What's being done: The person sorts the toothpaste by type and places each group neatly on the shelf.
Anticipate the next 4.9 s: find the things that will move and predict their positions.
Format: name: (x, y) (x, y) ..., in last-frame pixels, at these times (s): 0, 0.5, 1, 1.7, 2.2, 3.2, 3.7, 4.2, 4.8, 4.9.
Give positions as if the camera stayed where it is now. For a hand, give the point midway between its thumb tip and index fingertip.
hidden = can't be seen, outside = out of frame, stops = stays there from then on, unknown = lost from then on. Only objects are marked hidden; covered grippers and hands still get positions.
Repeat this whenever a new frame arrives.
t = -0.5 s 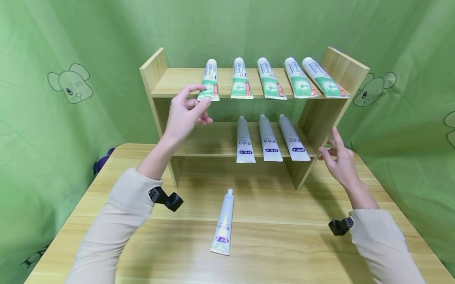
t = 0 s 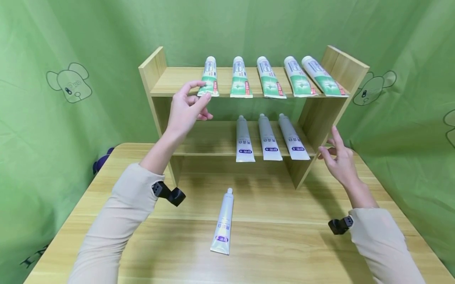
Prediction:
left hand: (220, 90) (220, 90) (214, 109) (228, 159) (233, 176) (240, 201) (241, 210) (239, 214) stops

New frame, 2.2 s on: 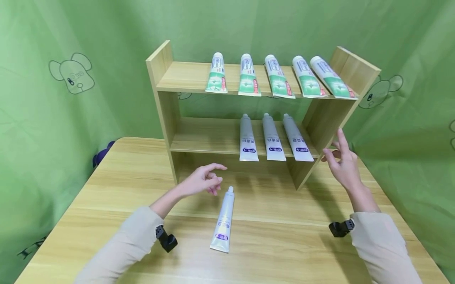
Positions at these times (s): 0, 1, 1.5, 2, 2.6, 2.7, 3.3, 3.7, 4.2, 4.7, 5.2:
white toothpaste tube with purple logo: (225, 220) (225, 220) (226, 220) (225, 219) (226, 218) (226, 217) (227, 215) (229, 210) (223, 200) (219, 175) (221, 163)
left hand: (236, 175) (241, 200) (242, 209) (240, 213) (239, 214) (238, 215) (236, 217) (236, 212) (232, 202) (228, 178) (229, 165)

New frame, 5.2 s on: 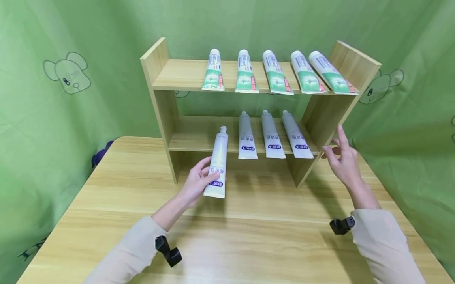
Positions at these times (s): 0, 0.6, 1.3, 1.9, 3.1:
white toothpaste tube with purple logo: (219, 162) (222, 153) (224, 150) (226, 141) (223, 135)
left hand: (228, 164) (232, 157) (231, 160) (233, 153) (234, 152)

